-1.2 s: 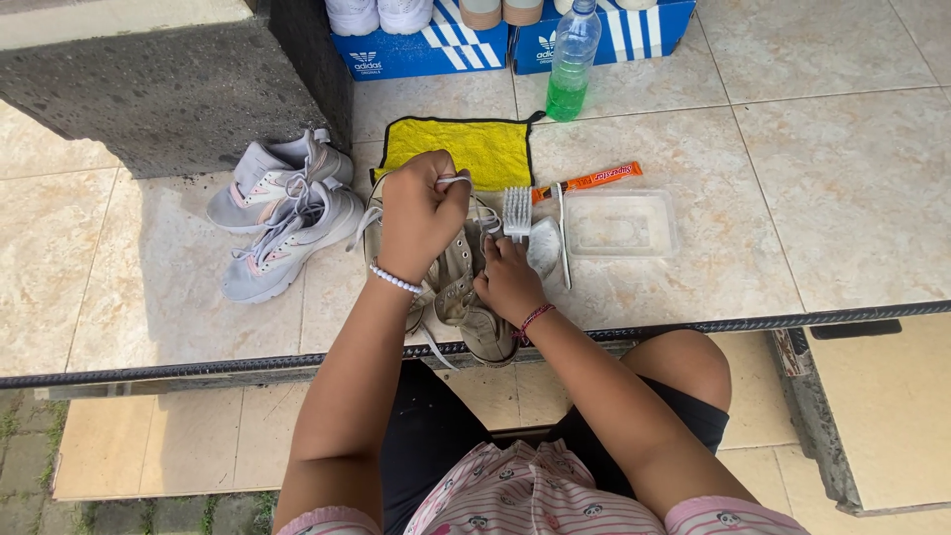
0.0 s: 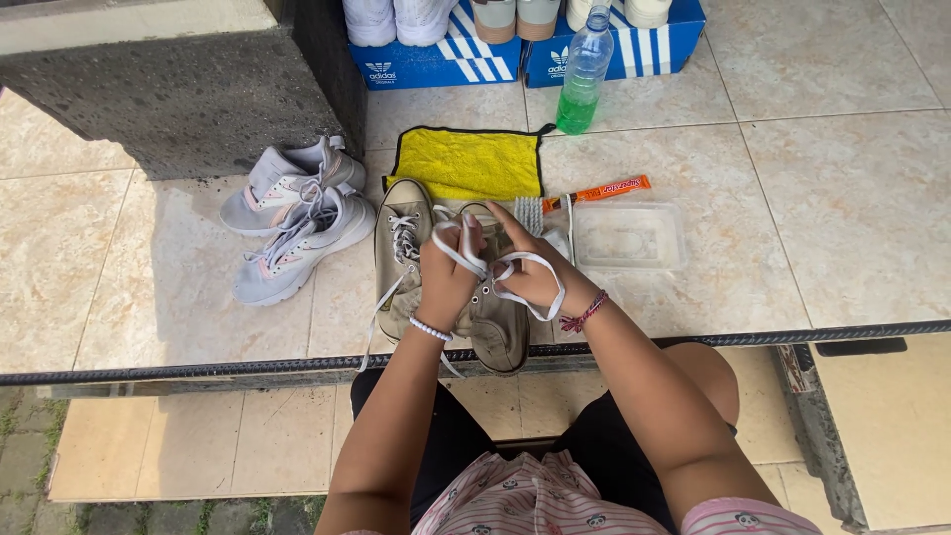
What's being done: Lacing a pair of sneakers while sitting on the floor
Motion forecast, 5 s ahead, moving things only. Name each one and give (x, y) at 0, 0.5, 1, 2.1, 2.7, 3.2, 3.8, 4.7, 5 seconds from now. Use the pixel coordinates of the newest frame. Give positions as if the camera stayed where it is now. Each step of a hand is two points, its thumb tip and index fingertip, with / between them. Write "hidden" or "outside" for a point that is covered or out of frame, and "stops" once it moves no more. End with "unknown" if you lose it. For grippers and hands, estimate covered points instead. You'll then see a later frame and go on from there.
white shoelace: (502, 270) (509, 244) (488, 319) (511, 265) (466, 347) (458, 345) (477, 289) (479, 279) (489, 261)
beige canvas sneaker: (495, 297) (501, 294) (497, 271) (493, 298) (495, 284) (492, 284) stops
left hand: (467, 219)/(487, 251) (498, 274)/(463, 228) (487, 228)/(499, 242) (519, 334)/(503, 283) (506, 296)/(500, 273) (512, 265)/(495, 269) (502, 247)/(493, 253) (508, 245)/(497, 250) (491, 236)/(493, 233)
right hand: (498, 272)/(482, 203) (498, 217)/(497, 241) (469, 311)/(476, 321) (484, 230)/(499, 259) (452, 353)/(470, 366) (443, 362)/(455, 374) (490, 282)/(500, 287) (485, 285)/(498, 300) (503, 249)/(502, 245)

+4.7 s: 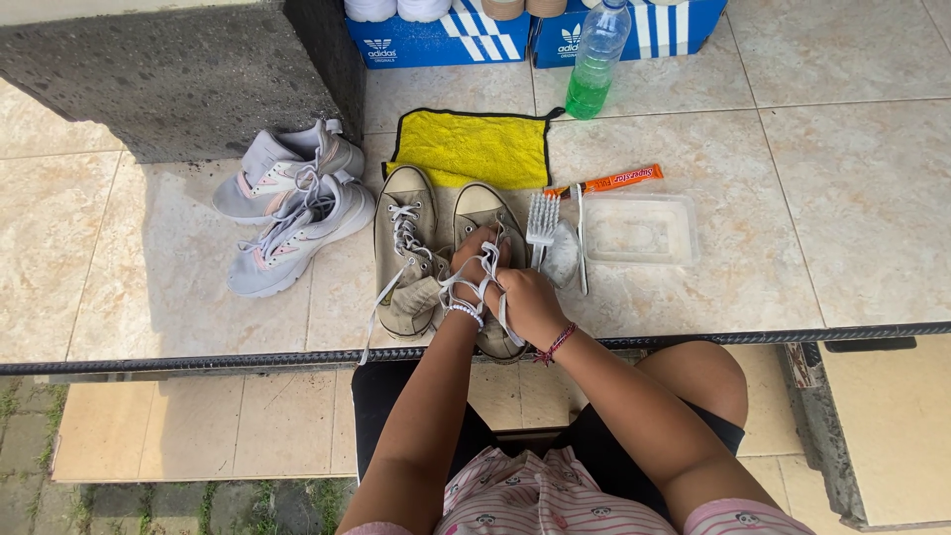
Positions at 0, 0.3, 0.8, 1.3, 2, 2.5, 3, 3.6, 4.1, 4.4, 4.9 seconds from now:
white shoelace: (483, 276) (494, 258) (488, 262) (491, 263) (549, 231) (501, 279) (526, 275) (539, 115) (534, 162) (559, 162) (559, 162)
left hand: (512, 238)/(501, 242) (494, 229)/(497, 225) (499, 245)/(494, 232) (499, 250)/(492, 245) (522, 322)/(532, 311) (507, 278)/(510, 264) (512, 286)/(527, 279) (509, 306)/(510, 295) (512, 306)/(496, 281) (514, 301)/(485, 261) (510, 277)/(493, 279)
right hand: (489, 283)/(503, 298) (508, 246)/(507, 241) (502, 234)/(506, 220) (512, 228)/(513, 232) (550, 170)/(541, 202) (500, 273)/(489, 245) (494, 320)/(471, 278) (577, 104)/(553, 94) (555, 174)/(553, 134) (572, 253)/(578, 252) (585, 287)/(594, 293)

